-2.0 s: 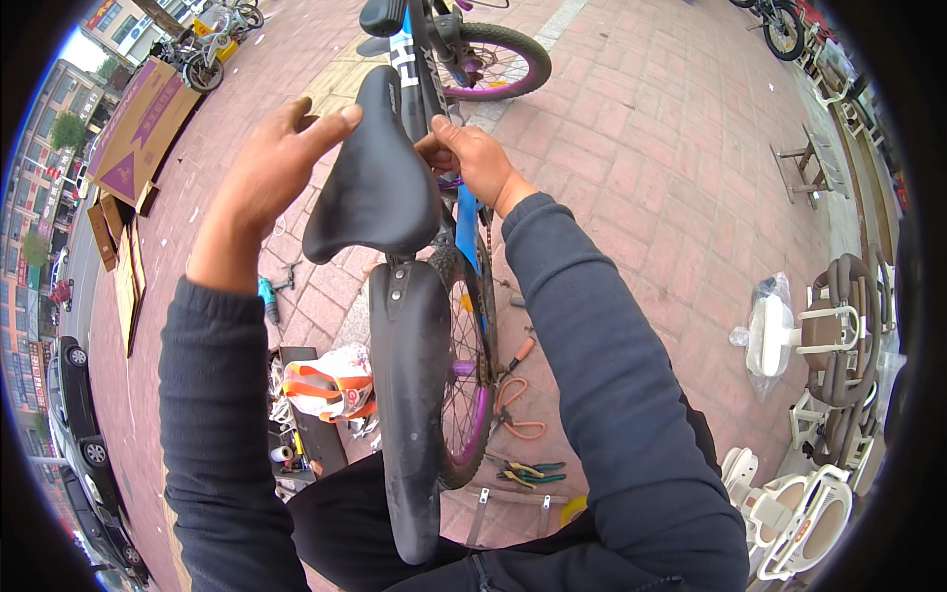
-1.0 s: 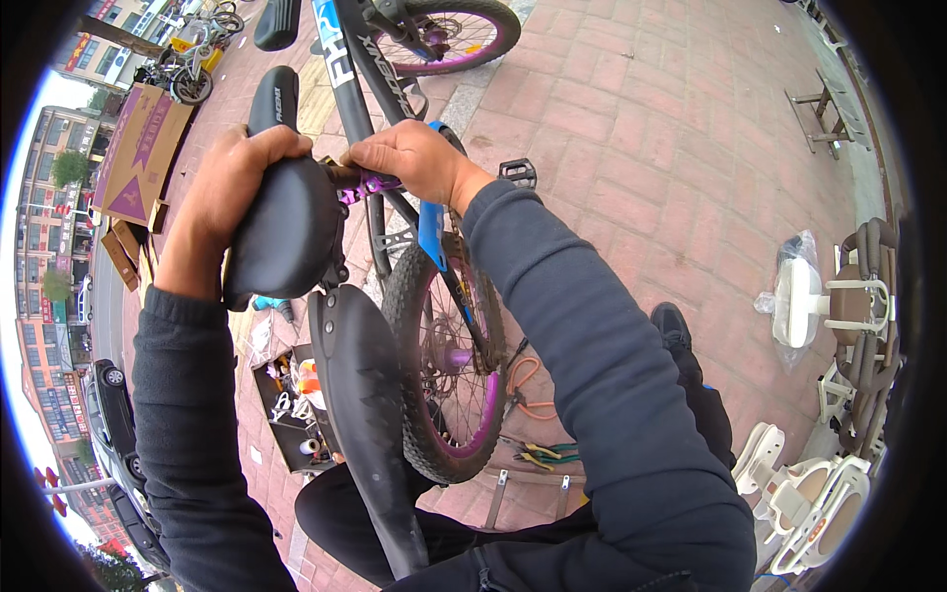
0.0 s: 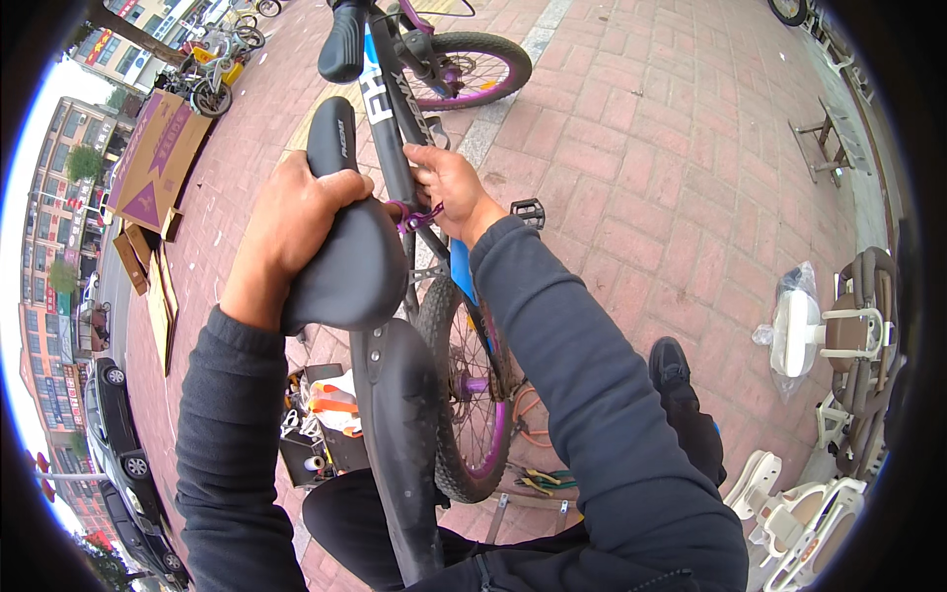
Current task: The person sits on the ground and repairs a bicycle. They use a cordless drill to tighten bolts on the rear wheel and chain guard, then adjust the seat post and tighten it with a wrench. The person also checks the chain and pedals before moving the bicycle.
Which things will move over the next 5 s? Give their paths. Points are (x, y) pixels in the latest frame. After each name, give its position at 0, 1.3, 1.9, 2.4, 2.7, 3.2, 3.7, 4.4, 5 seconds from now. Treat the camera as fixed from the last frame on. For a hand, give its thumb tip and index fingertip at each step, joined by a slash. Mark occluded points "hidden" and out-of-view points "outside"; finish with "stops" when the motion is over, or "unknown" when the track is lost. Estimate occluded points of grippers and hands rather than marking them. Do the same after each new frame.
black bicycle with purple rims: (417, 237) (442, 263) (487, 268) (477, 266) (477, 258) (481, 246) (480, 237) (476, 253) (470, 246)
left hand: (350, 199)/(365, 185) (392, 207)/(365, 190) (442, 206)/(410, 183) (568, 350)/(532, 299) (494, 242)/(446, 225) (502, 250)/(452, 228) (509, 264)/(453, 225) (512, 249)/(457, 234) (512, 251)/(458, 232)
right hand: (410, 145)/(391, 156) (454, 166)/(433, 163) (505, 176)/(485, 155) (496, 174)/(476, 159) (485, 172)/(470, 155) (517, 172)/(465, 155) (498, 184)/(487, 165) (482, 166)/(461, 192) (458, 184)/(457, 153)

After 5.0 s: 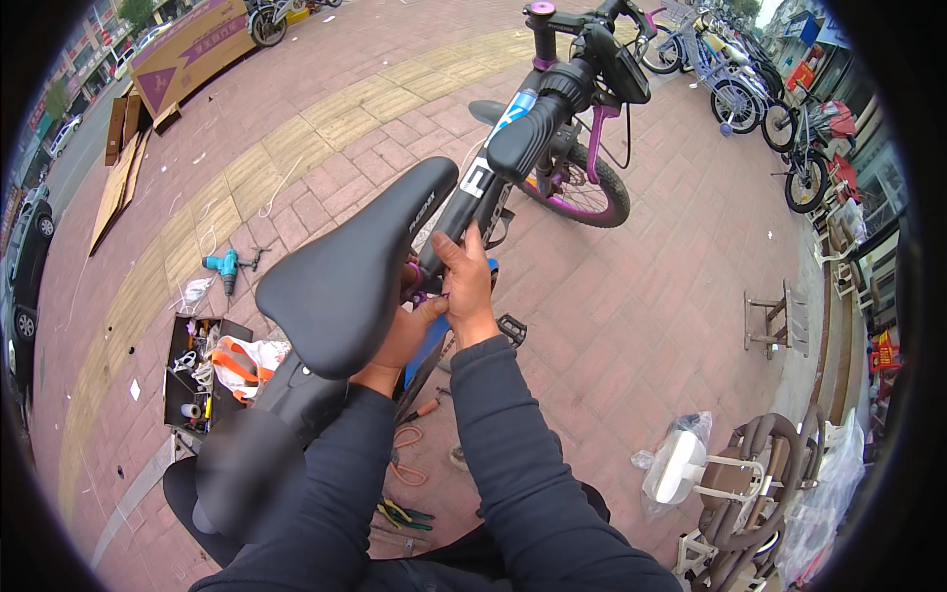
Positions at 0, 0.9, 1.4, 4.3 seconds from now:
black bicycle with purple rims: (422, 284) (412, 283) (416, 285) (331, 416)
left hand: (453, 304)/(417, 269) (453, 285)/(416, 255) (451, 288)/(413, 256) (260, 551)/(259, 529)
right hand: (438, 232)/(448, 206) (454, 206)/(435, 211) (424, 217)/(432, 220) (491, 399)/(512, 392)

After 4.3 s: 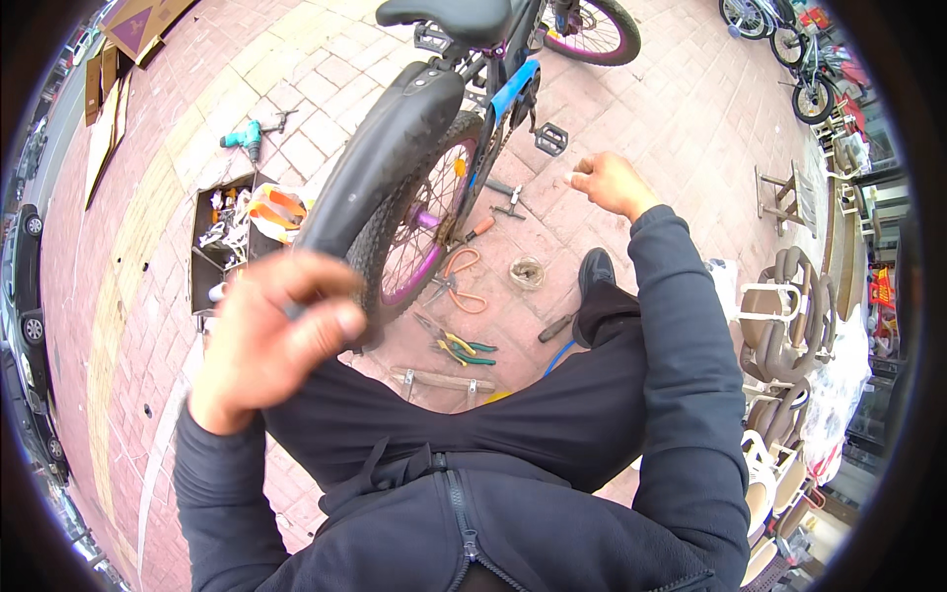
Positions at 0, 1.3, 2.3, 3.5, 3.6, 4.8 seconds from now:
black bicycle with purple rims: (481, 92) (478, 109) (479, 105) (484, 98) (485, 97) (459, 128)
left hand: (357, 329)/(353, 302) (402, 282)/(375, 260) (403, 279)/(393, 267) (412, 273)/(389, 255) (412, 272)/(390, 256) (383, 272)/(356, 247)
right hand: (564, 179)/(577, 180) (465, 302)/(456, 261) (468, 271)/(475, 268) (463, 318)/(471, 309) (461, 319)/(469, 310) (388, 324)/(400, 303)

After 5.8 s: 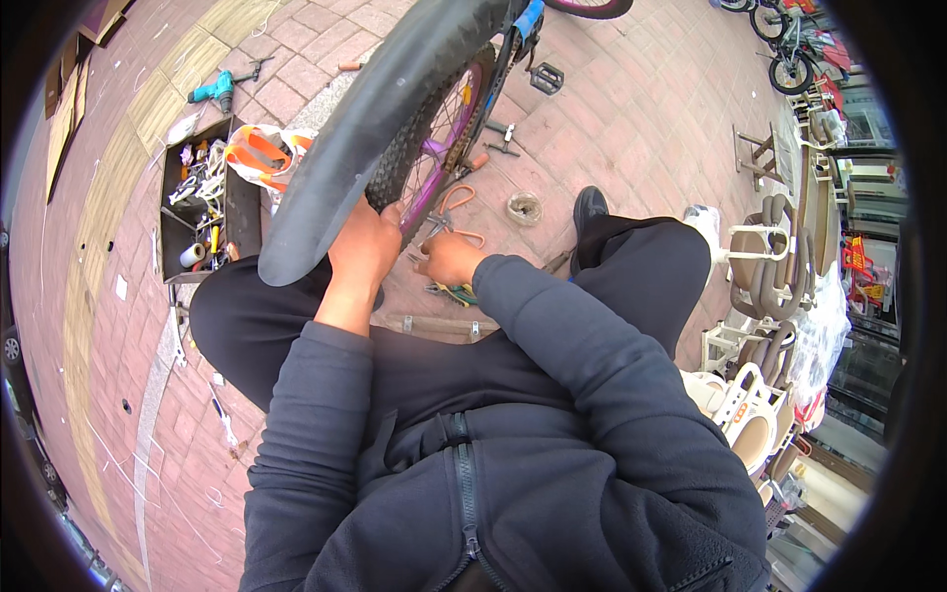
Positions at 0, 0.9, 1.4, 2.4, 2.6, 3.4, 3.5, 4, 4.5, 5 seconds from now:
black bicycle with purple rims: (473, 52) (499, 17) stops
small folding stool: (441, 329) (441, 329) (441, 329) (441, 329) (441, 329) (429, 370) (428, 375) (431, 362) hidden hidden
left hand: (395, 203)/(358, 173) (313, 61)/(303, 55) (310, 17)/(312, 27) (330, 109)/(321, 88) (323, 105)/(315, 87) (307, 85)/(301, 62) (309, 83)/(300, 62) (179, 144)/(176, 134) (311, 275)/(311, 272) (320, 236)/(319, 235)
right hand: (417, 269)/(428, 255) (497, 177)/(499, 186) (524, 140)/(519, 153) (408, 286)/(424, 279) (442, 306)/(458, 300) (406, 414)/(415, 418) (407, 413)/(416, 414) (461, 317)/(471, 318) (472, 335)/(475, 331) (482, 345)/(488, 348)

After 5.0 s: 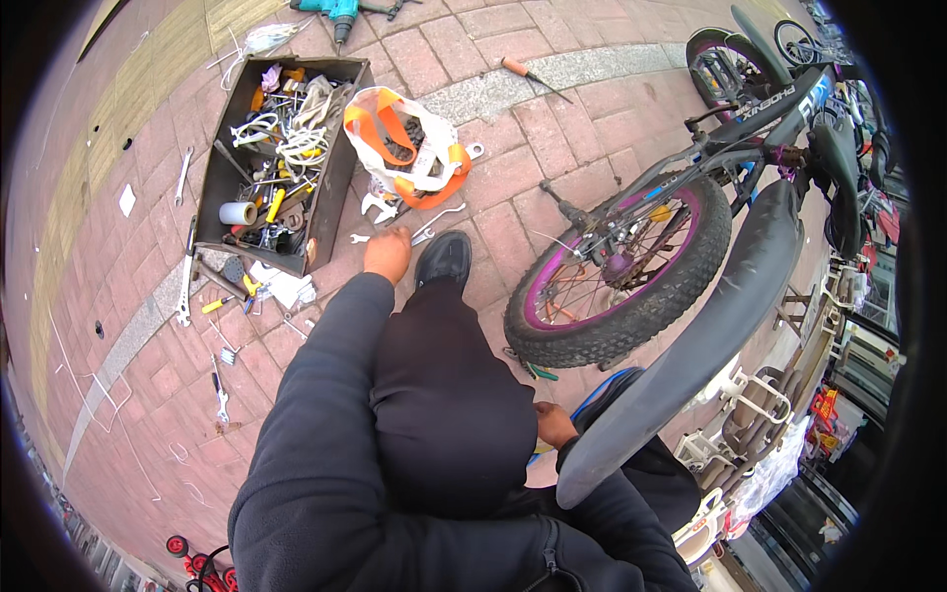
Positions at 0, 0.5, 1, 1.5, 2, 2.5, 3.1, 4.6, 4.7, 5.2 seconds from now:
black bicycle with purple rims: (732, 170) (732, 170) (732, 170) (732, 170) (732, 170) (732, 170) (732, 170) (732, 170) (732, 170) (740, 197)
silver offset ring wrench: (440, 218) (440, 218) (440, 218) (267, 223) (691, 424) (659, 350) (581, 295) (579, 308) (578, 307) (571, 305)
silver combination wrench: (420, 237) (400, 243) (381, 249) (373, 448) (666, 499) outside (789, 115) (798, 95) (833, 129) (830, 139)
left hand: (401, 240)/(399, 237) (394, 251)/(392, 247) (395, 261)/(386, 259) (326, 341)/(325, 332) (612, 464)/(622, 449) (670, 503)/(628, 506) (756, 123)/(749, 105) (785, 111)/(787, 77) (840, 152)/(850, 120) (848, 195)/(833, 176)
right hand: (529, 410)/(529, 411) (511, 401)/(511, 393) (509, 387)/(513, 386) (643, 355)/(632, 340) (715, 434)/(683, 430) (664, 350)/(652, 354) (563, 311)/(569, 311) (548, 328)/(548, 327) (550, 330)/(549, 330) (534, 325)/(530, 326)

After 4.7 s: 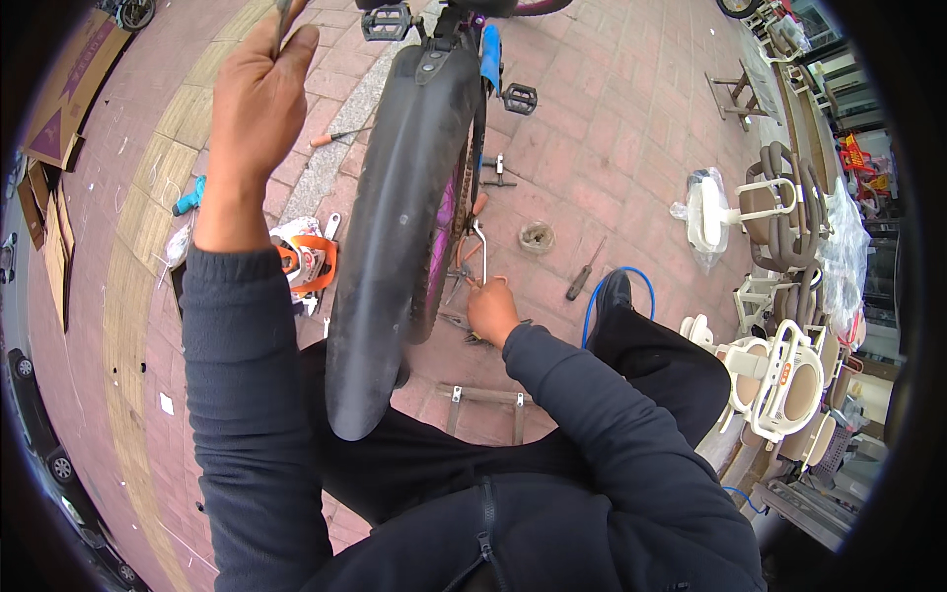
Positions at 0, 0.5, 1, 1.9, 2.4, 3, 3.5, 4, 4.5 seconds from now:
black bicycle with purple rims: (459, 74) (474, 77) (479, 84) (489, 89) (473, 77) (470, 75) stops
silver offset ring wrench: (484, 269) (472, 273) (459, 273) (475, 277) (505, 191) (483, 261) (498, 237) (488, 247) (490, 246)
silver combination wrench: (281, 27) outside outside hidden hidden hidden hidden (506, 329) (472, 274)
left hand: (318, 8)/outside outside outside outside outside outside outside (518, 352)/(515, 368) (483, 289)/(500, 286)
right hand: (475, 303)/(477, 304) (458, 309)/(460, 312) (449, 300)/(452, 297) (467, 289)/(471, 286) (529, 150)/(530, 152) (482, 273)/(488, 274) (515, 254)/(520, 244) (478, 253)/(479, 259) (480, 255)/(479, 266)

